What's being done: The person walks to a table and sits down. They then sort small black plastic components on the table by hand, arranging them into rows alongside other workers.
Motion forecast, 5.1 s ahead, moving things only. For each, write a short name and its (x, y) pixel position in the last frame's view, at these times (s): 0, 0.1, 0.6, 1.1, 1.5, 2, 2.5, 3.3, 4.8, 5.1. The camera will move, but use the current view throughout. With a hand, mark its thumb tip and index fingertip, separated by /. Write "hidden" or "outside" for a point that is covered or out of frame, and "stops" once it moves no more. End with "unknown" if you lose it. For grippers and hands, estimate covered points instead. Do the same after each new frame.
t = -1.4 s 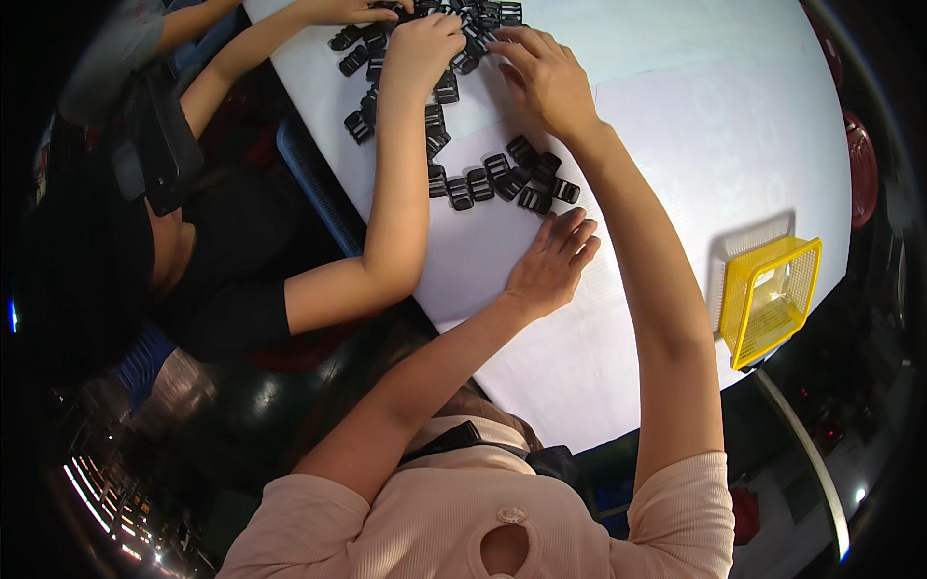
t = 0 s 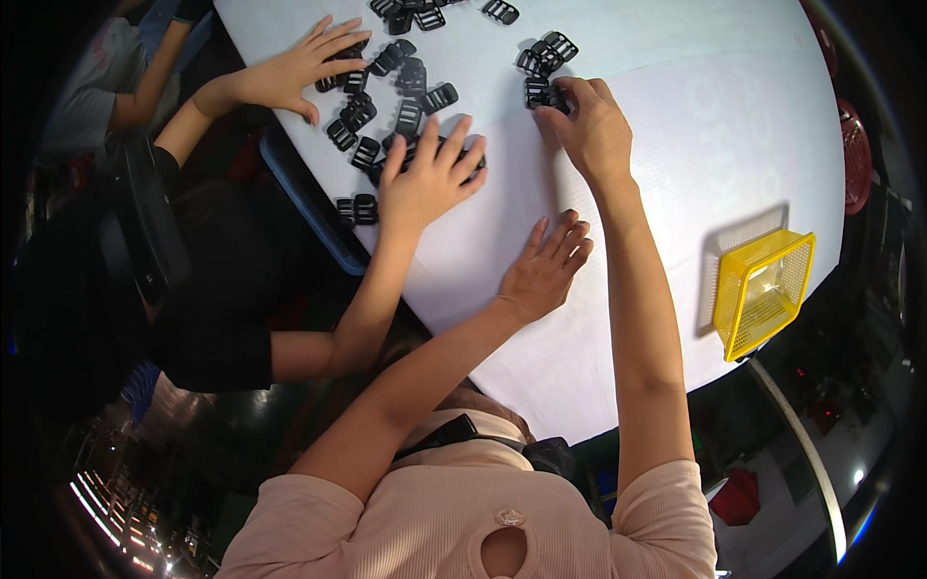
black plastic buckle: (559, 100) (563, 106) (554, 128) (545, 150) (545, 150) (545, 150) (545, 150) (545, 150) (534, 150) hidden
black plastic buckle: (537, 93) (537, 93) (516, 89) (511, 103) (511, 103) (511, 103) (511, 103) (511, 103) (511, 103) hidden
black plastic buckle: (547, 56) (547, 56) (547, 56) (549, 57) (503, 94) (478, 132) (478, 132) (478, 132) (478, 132) hidden
left hand: (568, 270)/(584, 243) (568, 270)/(584, 242) (567, 262)/(581, 236) (564, 268)/(586, 240) (568, 270)/(582, 242) (568, 266)/(584, 241) (565, 271)/(587, 242) (571, 271)/(587, 242) (566, 269)/(574, 238) (576, 259)/(588, 223)
right hand: (549, 107)/(560, 89) (547, 121)/(561, 100) (514, 98)/(523, 95) (558, 62)/(547, 44) (511, 115)/(503, 103) (521, 69)/(524, 57) (554, 52)/(555, 46) (498, 16)/(503, 7) (535, 120)/(537, 87) (523, 149)/(557, 115)

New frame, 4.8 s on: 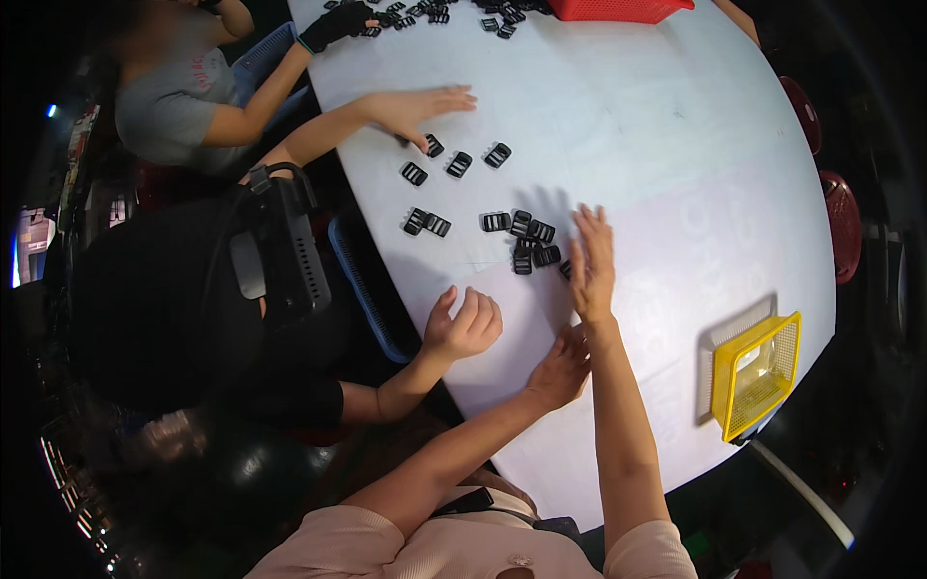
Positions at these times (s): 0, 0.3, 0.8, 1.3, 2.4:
left hand: (585, 371)/(592, 344) (594, 361)/(605, 331) (547, 375)/(569, 355) (523, 392)/(542, 376) (402, 433)/(408, 421)
right hand: (572, 245)/(575, 218) (559, 268)/(587, 241) (598, 403)/(619, 382) (590, 404)/(622, 376) (589, 403)/(639, 357)

